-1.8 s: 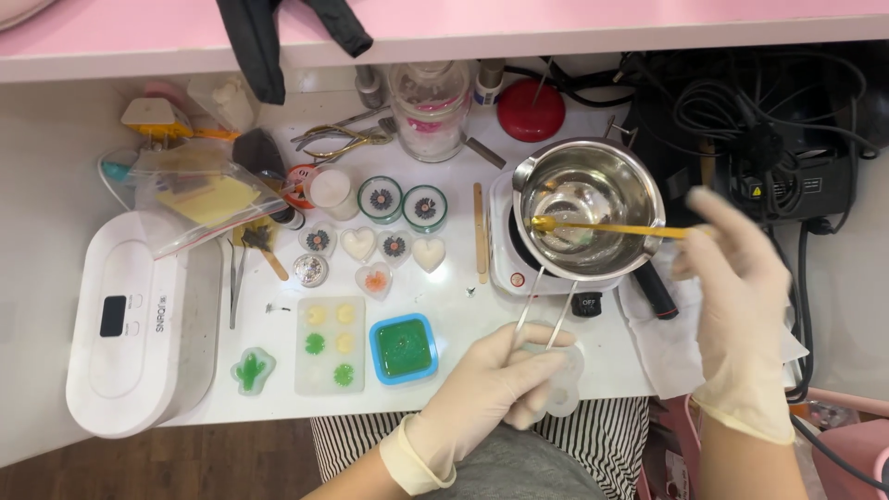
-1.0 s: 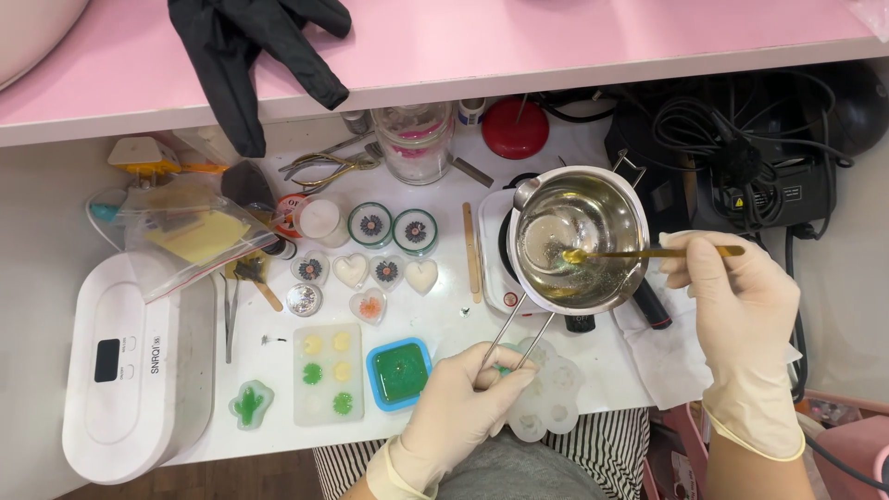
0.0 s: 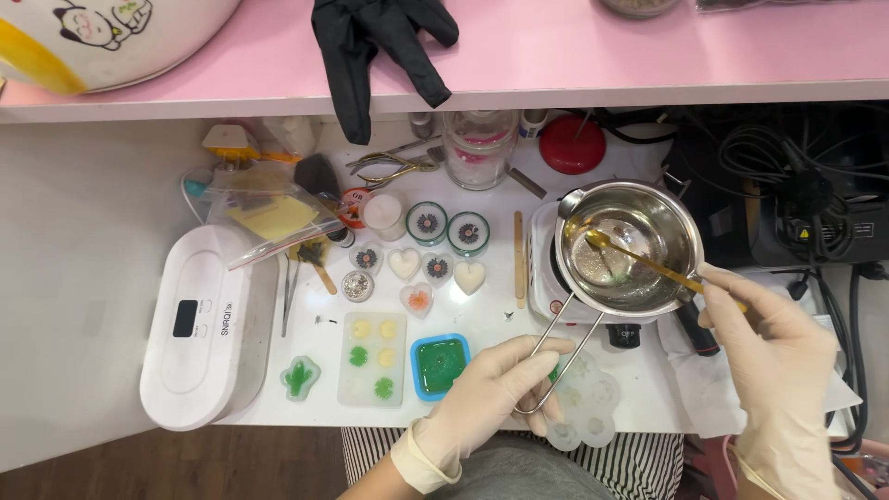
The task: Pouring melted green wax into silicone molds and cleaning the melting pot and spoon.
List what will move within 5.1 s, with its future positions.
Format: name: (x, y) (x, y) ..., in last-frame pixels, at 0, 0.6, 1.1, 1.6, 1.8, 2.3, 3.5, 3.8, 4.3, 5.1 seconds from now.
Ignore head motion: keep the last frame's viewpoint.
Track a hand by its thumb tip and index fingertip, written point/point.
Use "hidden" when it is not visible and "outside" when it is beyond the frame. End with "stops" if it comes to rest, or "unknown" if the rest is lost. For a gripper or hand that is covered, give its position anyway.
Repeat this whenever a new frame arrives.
long gold spoon: (656, 267) (660, 267) (660, 267) (660, 267) (660, 267) (660, 267) (660, 267) (660, 267) (660, 267) (623, 258)
white paper tissue: (708, 382) (708, 382) (708, 382) (708, 382) (708, 382) (754, 383) (811, 433) (885, 497) (741, 461) (791, 397)
black-handled stick lighter: (697, 331) (697, 331) (725, 314) (753, 299) (756, 297) (755, 300) stops
left hand: (545, 356)/(573, 350) (501, 334)/(537, 343) (484, 363)/(500, 392) outside outside/(786, 460) outside/(666, 442) outside/(746, 475) (760, 475)/(785, 446) (737, 373)/(730, 353) (624, 259)/(625, 246)
right hand: (712, 296)/(713, 273) (753, 351)/(792, 319) (716, 338)/(740, 328) (751, 329)/(770, 312) (753, 325)/(772, 309) (753, 326)/(774, 307) (808, 432)/(816, 421) (859, 454)/(769, 418) (726, 464)/(698, 405) (815, 379)/(781, 349)

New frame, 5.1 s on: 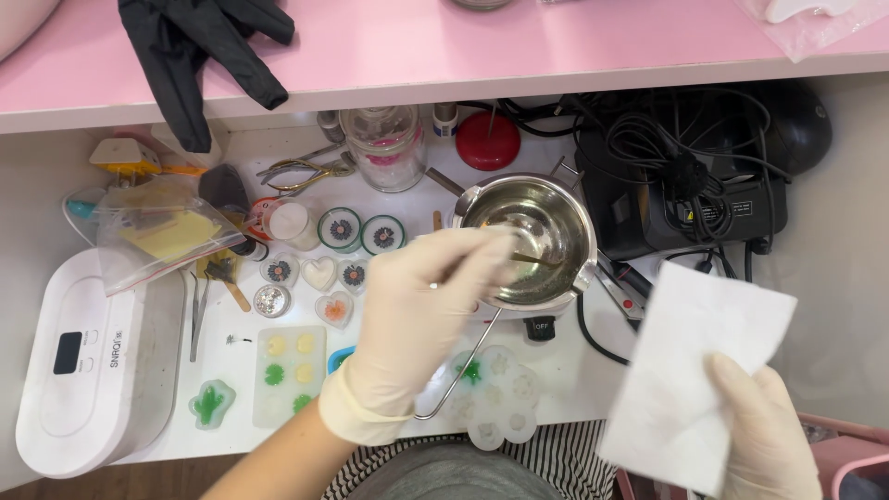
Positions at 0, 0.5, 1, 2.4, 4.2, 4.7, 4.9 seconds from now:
long gold spoon: (511, 257) (519, 263) (594, 262) (561, 320) (358, 248) (369, 244) (368, 240)
white paper tissue: (694, 375) (653, 313) (592, 264) (715, 279) hidden hidden hidden
left hand: (505, 259)/(509, 246) (433, 320)/(446, 290) (484, 310)/(496, 279) (481, 369)/(472, 360) (313, 293)/(322, 295) (340, 284)/(340, 285) (335, 288)/(327, 288)
right hand: (714, 355)/(689, 329) (695, 309)/(671, 282) (659, 290)/(594, 237) (622, 288)/(643, 236) unknown

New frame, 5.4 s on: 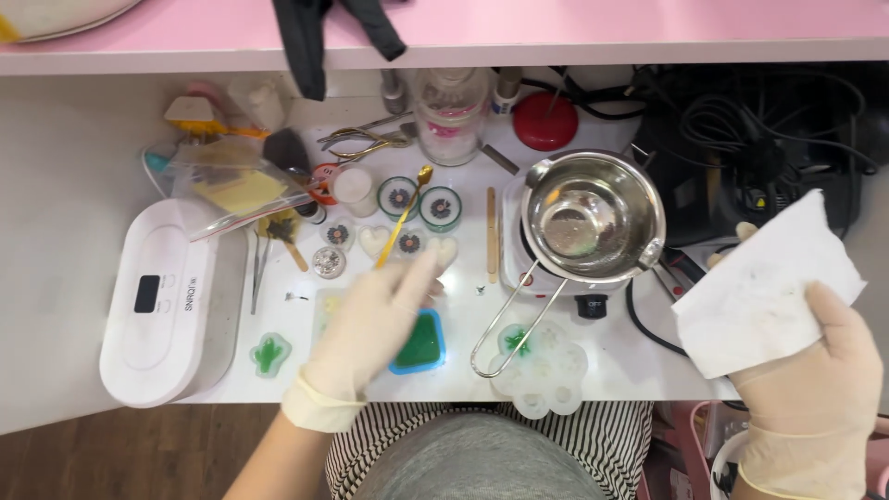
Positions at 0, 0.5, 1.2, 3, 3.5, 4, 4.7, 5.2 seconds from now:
steel melting pot with wire handle: (593, 217) (597, 222) (594, 218) (610, 244) (581, 251) (597, 260) (553, 252) (558, 251)
white paper tissue: (767, 289) (768, 309) (766, 303) (763, 285) (774, 289) (784, 292) (745, 272) (762, 234)
left hand: (430, 258)/(436, 281) (536, 306)/(543, 323) (553, 335)/(541, 347) (538, 369)/(528, 381) (516, 377)/(508, 392) (520, 381)/(512, 396) (490, 384)/(481, 397) (493, 387)/(483, 399)
right hand: (829, 293)/(774, 231) (804, 317)/(771, 265) (795, 312)/(772, 269) (838, 294)/(805, 262) unknown

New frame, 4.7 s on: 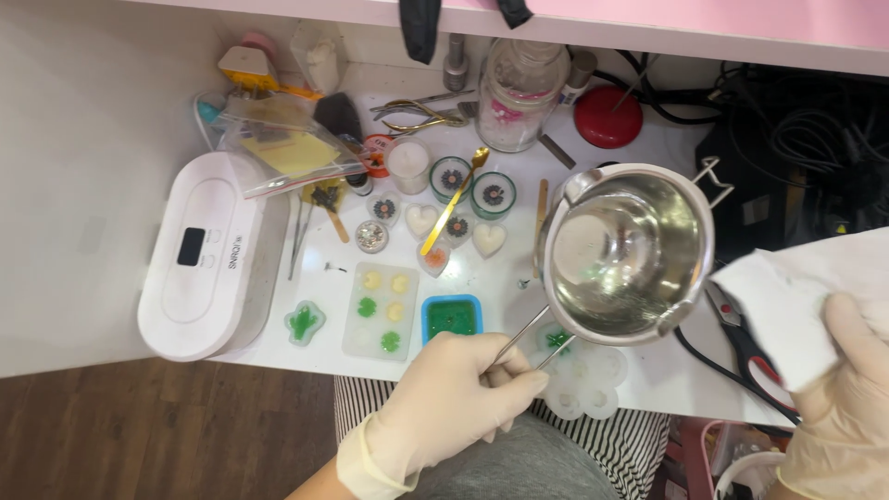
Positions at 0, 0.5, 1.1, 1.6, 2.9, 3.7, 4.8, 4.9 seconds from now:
steel melting pot with wire handle: (628, 254) (630, 254) (642, 252) (689, 353) (683, 338) (677, 258) (653, 219) (659, 219)
white paper tissue: (806, 299) (857, 261) (742, 314) (772, 289) (684, 284) (654, 268) (869, 177) (687, 194)
left hand: (540, 383)/(526, 395) (542, 387)/(528, 398) (556, 380)/(542, 397) (541, 389)/(520, 413) (553, 410)/(529, 420) (567, 364)/(543, 378) (579, 338)/(560, 353) (584, 341)/(566, 354)
right hand: (843, 288)/(802, 258) (864, 285)/(873, 236) (724, 311)/(753, 243) (812, 278)/(767, 186) (741, 325)/(660, 272) (699, 296)/(720, 321) (885, 234)/outside (730, 243)/(733, 194)

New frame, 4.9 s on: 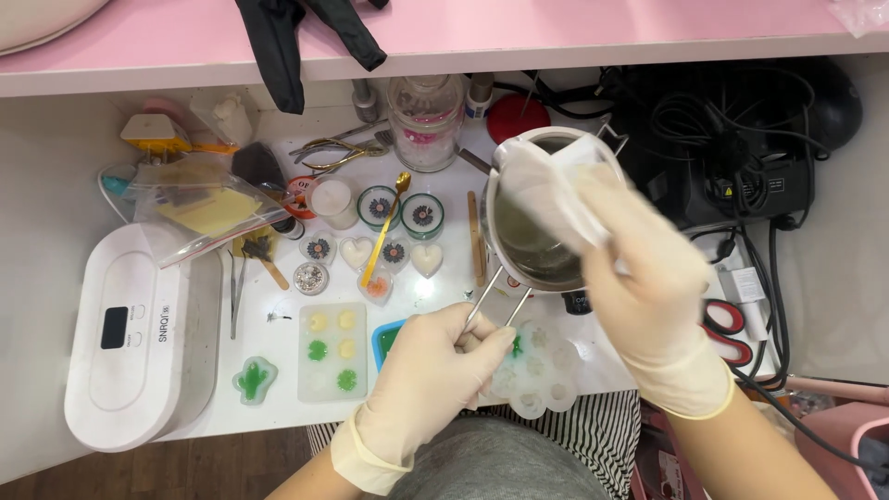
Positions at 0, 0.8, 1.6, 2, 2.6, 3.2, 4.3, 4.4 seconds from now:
steel melting pot with wire handle: (553, 211) (562, 212) (556, 206) (550, 198) (548, 205) (543, 195) (547, 172) (544, 172)
white paper tissue: (558, 187) (559, 226) (534, 218) (531, 191) (523, 246) (549, 239) (554, 263) (550, 266)
left hand: (509, 338)/(497, 353) (498, 346)/(482, 361) (506, 343)/(485, 357) (496, 340)/(475, 352) (489, 334)/(470, 344) (504, 318)/(488, 327) (498, 305)/(480, 317) (499, 303)/(481, 316)
right hand: (604, 224)/(592, 181) (619, 218)/(563, 204) (523, 253)/(497, 228) (530, 228)/(494, 218) (539, 254)/(512, 257) (545, 233)/(515, 222) (555, 262)/(536, 250) (552, 264)/(531, 251)

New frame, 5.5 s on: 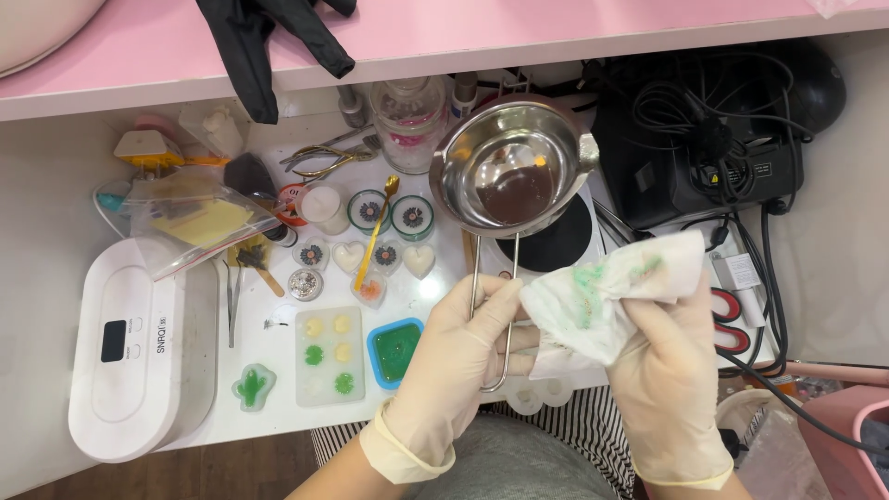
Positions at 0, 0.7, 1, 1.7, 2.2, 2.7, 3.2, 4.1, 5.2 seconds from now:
steel melting pot with wire handle: (511, 167) (520, 172) (544, 198) (585, 243) (593, 240) (556, 222) (545, 209) (554, 210) (575, 210)
white paper tissue: (608, 299) (589, 326) (706, 294) (553, 286) (563, 250) (539, 259) (570, 274) (792, 244) (635, 345)
left hand: (509, 284)/(519, 299) (509, 298)/(513, 315) (505, 337)/(501, 346) (520, 370)/(508, 375) (521, 365)/(504, 367) (510, 350)/(496, 350) (470, 351)/(477, 350) (483, 319)/(476, 335) (427, 263)/(452, 270)
right hand: (636, 295)/(646, 244) (594, 351)/(603, 330) (693, 299)/(725, 250) (569, 280)/(541, 272) (584, 262)/(559, 234) (537, 267)/(519, 263) (579, 224)/(544, 193) (801, 241)/(786, 202) (652, 337)/(641, 310)

